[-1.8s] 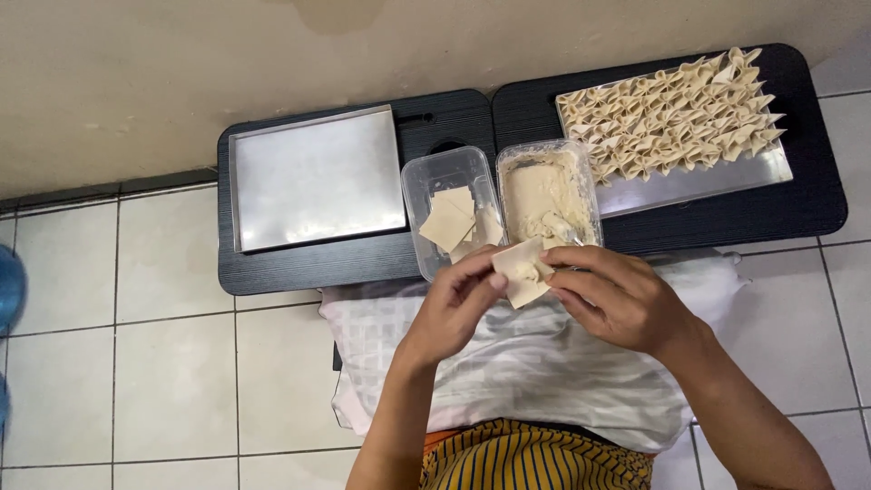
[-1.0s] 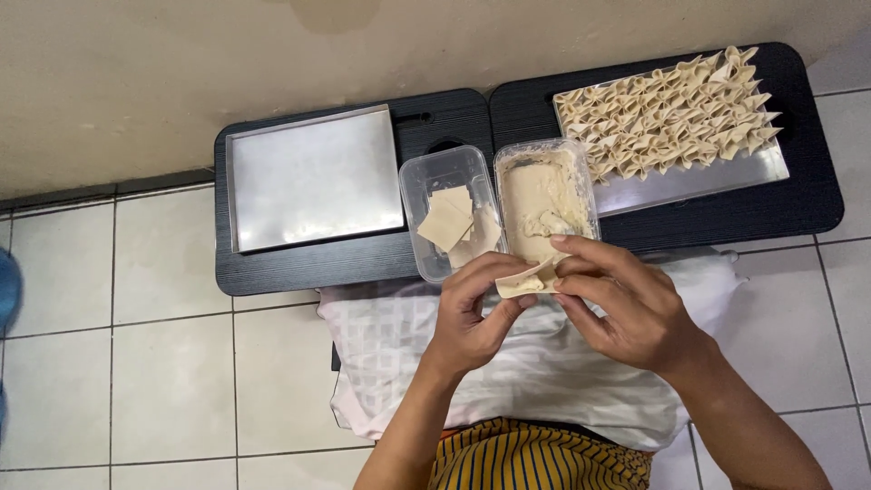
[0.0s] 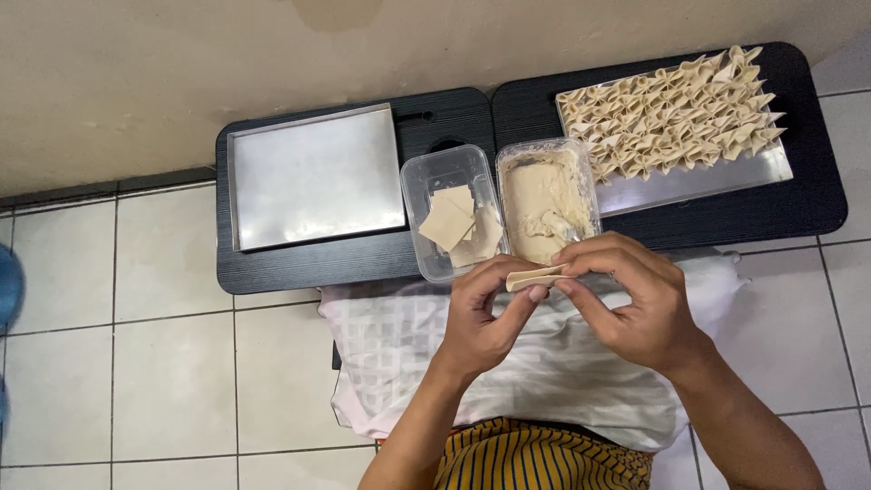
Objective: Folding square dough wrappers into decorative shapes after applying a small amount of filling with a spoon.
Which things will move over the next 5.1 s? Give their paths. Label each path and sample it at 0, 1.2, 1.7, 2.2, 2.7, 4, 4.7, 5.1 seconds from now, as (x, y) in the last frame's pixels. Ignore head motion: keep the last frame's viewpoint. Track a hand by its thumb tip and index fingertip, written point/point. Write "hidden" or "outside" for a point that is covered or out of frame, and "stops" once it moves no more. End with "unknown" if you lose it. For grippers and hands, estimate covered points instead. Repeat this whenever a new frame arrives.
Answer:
square dough wrapper: (535, 278) (544, 278) (543, 288) (544, 292) (545, 293) (524, 256) (519, 254) (516, 256)
left hand: (545, 286)/(546, 282) (526, 285)/(548, 280) (533, 288)/(542, 286) (542, 292)/(543, 294) (544, 294)/(519, 276) (519, 267)/(513, 262) stops
right hand: (561, 275)/(562, 274) (563, 273)/(561, 255) (560, 284)/(557, 270) (557, 287)/(554, 279) (554, 290)/(553, 283) (539, 279)/(549, 269) (542, 273)/(542, 269) (540, 274)/(527, 268)

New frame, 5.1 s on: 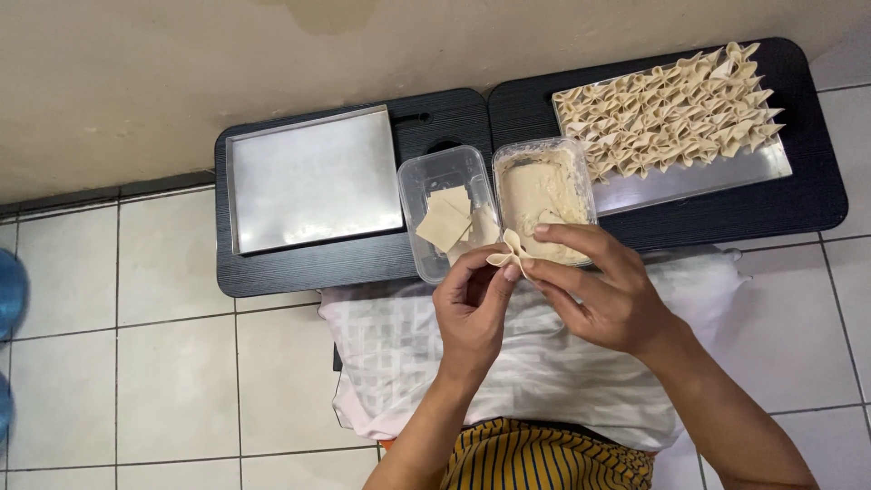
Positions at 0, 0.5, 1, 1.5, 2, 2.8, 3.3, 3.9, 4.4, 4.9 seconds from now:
square dough wrapper: (513, 255) (513, 255) (518, 260) (529, 258) (525, 267) (526, 272) (526, 274) (524, 281) (521, 286) (521, 291)
left hand: (518, 268)/(512, 261) (518, 274)/(515, 267) (517, 275)/(513, 265) (517, 272)/(518, 270) (514, 275)/(516, 268) (516, 280)/(517, 273) (525, 284)/(519, 276) (528, 291)/(517, 280) (527, 298)/(514, 286) (527, 300)/(516, 288)
right hand: (536, 272)/(524, 267) (534, 273)/(522, 265) (549, 273)/(537, 268) (550, 272)/(565, 254) (540, 281)/(558, 254) (531, 281)/(556, 264) (535, 278)/(559, 268) (537, 282)/(561, 266) (532, 287)/(556, 268) (528, 292)/(550, 273)

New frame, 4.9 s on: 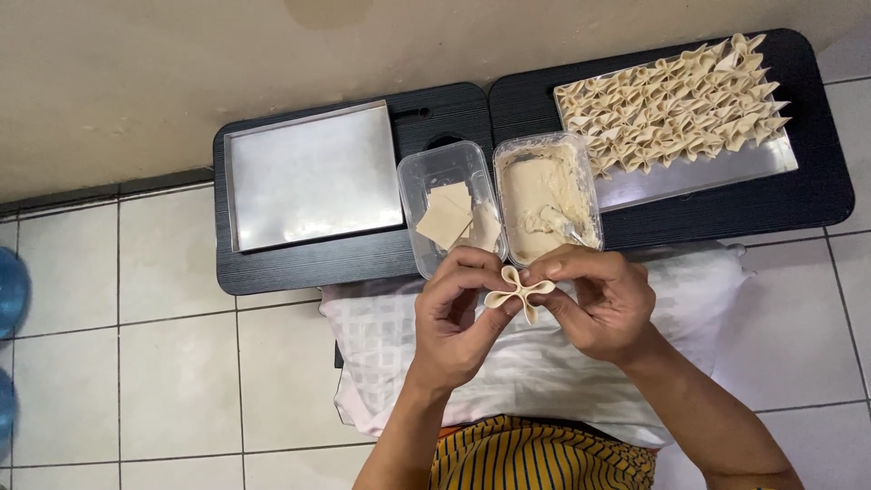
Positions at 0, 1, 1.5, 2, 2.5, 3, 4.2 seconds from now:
left hand: (526, 300)/(515, 288) (519, 302)/(508, 289) (518, 302)/(509, 292) (514, 303)/(507, 293) (497, 308)/(501, 288) (521, 310)/(507, 289) (515, 318)/(498, 278)
right hand: (527, 291)/(549, 273) (525, 295)/(536, 277) (517, 295)/(540, 290) (516, 298)/(529, 287) (514, 306)/(520, 286) (518, 293)/(527, 287) (526, 291)/(539, 296)

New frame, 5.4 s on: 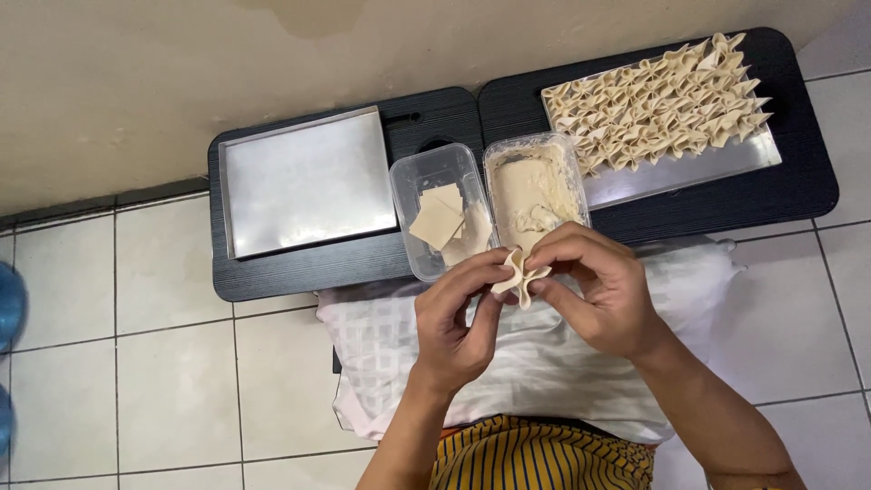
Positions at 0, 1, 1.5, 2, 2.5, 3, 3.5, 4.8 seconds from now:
square dough wrapper: (520, 278) (517, 272) (530, 279) (597, 271) (785, 137) (772, 134) (772, 132) (757, 161)
left hand: (505, 282)/(512, 272) (511, 282)/(505, 280) (505, 284)/(507, 276) (546, 282)/(552, 265) (551, 285)/(559, 274) (551, 281)/(559, 274) (546, 281)/(556, 273) (460, 254)/(438, 218)
right hand: (526, 283)/(527, 264) (525, 278)/(519, 276) (524, 305)/(524, 285) (578, 271)/(567, 274) (797, 145)/(800, 136) (779, 137)/(781, 135) (777, 136)/(782, 130) (486, 260)/(489, 228)

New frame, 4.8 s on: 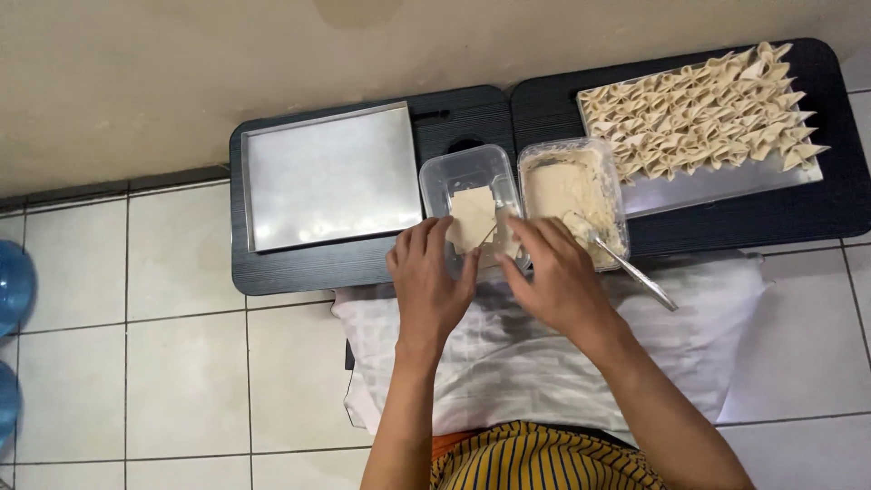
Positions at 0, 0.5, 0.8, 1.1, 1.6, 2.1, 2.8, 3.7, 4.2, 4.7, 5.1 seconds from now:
square dough wrapper: (501, 241) (474, 257) (468, 256) (456, 267) (487, 275) (491, 260) (501, 255) (498, 254) stops
metal spoon: (619, 260) (619, 260) (619, 260) (619, 260) (619, 260) (594, 262) (613, 217) (611, 222) (618, 217) stops
left hand: (476, 249)/(453, 216) (466, 251)/(458, 243) (445, 250)/(453, 245) (437, 259)/(450, 258) (479, 269)/(490, 276) (483, 259)/(495, 252) (489, 252)/(505, 249) (485, 252)/(500, 243) stops
right hand: (502, 254)/(504, 223) (474, 243)/(485, 218) (459, 244)/(467, 219) (469, 253)/(463, 251) (507, 277)/(508, 256) (617, 305)/(606, 263) (648, 206)/(625, 212) (623, 216)/(617, 223) (635, 212)/(623, 211) (623, 201)/(617, 207) (639, 203)/(622, 204)

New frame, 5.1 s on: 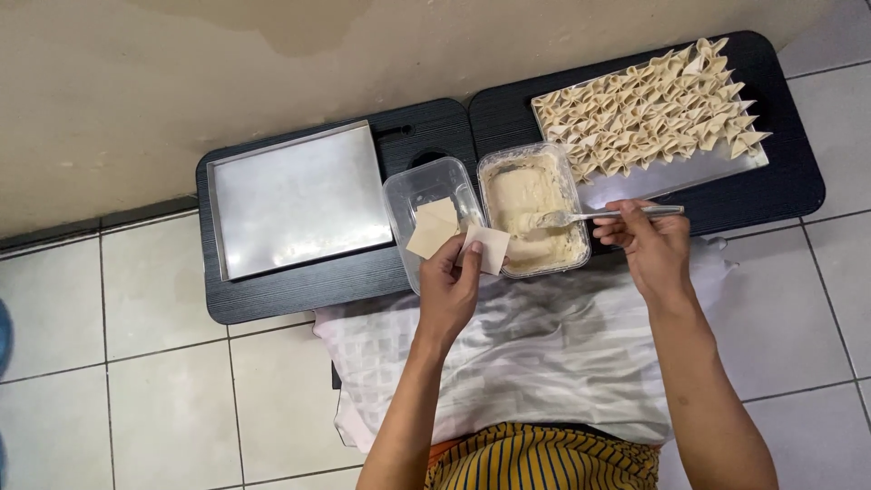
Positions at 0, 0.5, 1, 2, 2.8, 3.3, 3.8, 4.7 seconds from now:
metal spoon: (606, 214) (630, 206) (657, 198) (606, 218) (666, 200) (615, 231) (617, 242) (604, 265)
left hand: (475, 246)/(489, 237) (478, 248)/(488, 241) (482, 250)/(491, 249) (481, 245)/(491, 254) (483, 246)/(500, 258) (479, 249)/(495, 275) (465, 247)/(473, 274) (475, 251)/(492, 253)
right hand: (628, 204)/(612, 206) (660, 195)/(646, 197) (694, 186)/(677, 187) (615, 219)/(604, 215) (703, 188)/(684, 189) (644, 225)/(621, 221) (641, 252)/(628, 240) (614, 292)/(604, 274)

